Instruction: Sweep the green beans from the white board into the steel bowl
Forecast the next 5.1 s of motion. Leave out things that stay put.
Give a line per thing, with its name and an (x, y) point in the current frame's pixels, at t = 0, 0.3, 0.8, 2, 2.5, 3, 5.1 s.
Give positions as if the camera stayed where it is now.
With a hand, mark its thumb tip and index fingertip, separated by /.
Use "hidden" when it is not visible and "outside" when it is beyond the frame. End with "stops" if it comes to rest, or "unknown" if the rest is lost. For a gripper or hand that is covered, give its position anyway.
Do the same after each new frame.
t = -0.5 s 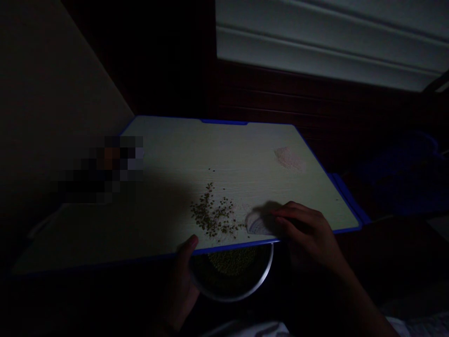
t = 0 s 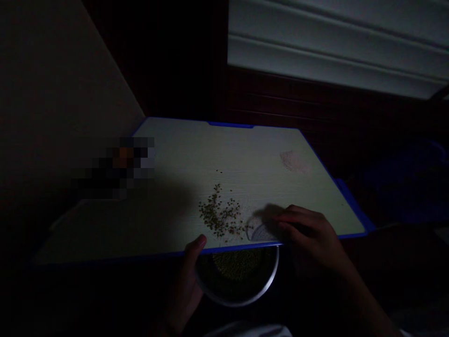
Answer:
clear plastic scraper: (264, 228) (253, 231) (260, 214) (265, 228) (265, 225) (264, 222) (258, 221)
right hand: (279, 227)/(271, 223) (270, 227)/(260, 222) (277, 214)/(269, 208) (280, 222)/(272, 222) (278, 222)/(269, 218) (280, 222)/(272, 217) (275, 222)/(267, 217)

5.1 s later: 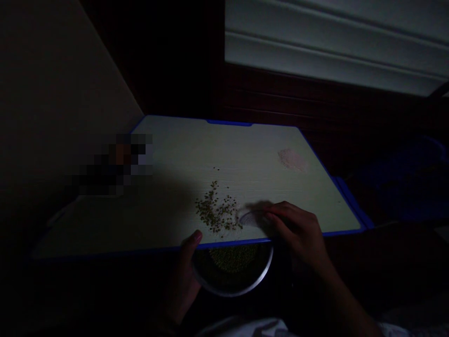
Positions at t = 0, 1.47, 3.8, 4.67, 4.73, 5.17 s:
clear plastic scraper: (254, 217) (258, 227) (261, 220) (270, 204) (271, 206) (264, 202)
left hand: (201, 237)/(202, 233) (200, 233)/(201, 231) (202, 241)/(195, 239) (203, 238)/(199, 236) (200, 234)/(201, 234) (200, 229)/(207, 230)
right hand: (270, 219)/(262, 214) (275, 221)/(267, 220) (277, 216)/(271, 216) (288, 206)/(284, 203) (289, 209)/(286, 206) (280, 209)/(276, 203)

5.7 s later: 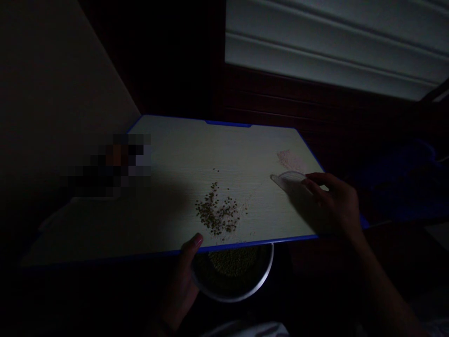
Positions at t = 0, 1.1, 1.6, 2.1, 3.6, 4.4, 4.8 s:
clear plastic scraper: (289, 181) (259, 199) (284, 169) (287, 161) (267, 220) (258, 203) (263, 219)
right hand: (306, 184)/(304, 181) (274, 199)/(269, 196) (290, 167)/(288, 169) (287, 161)/(285, 165) (285, 221)/(282, 223) (274, 203)/(269, 201) (282, 213)/(278, 214)

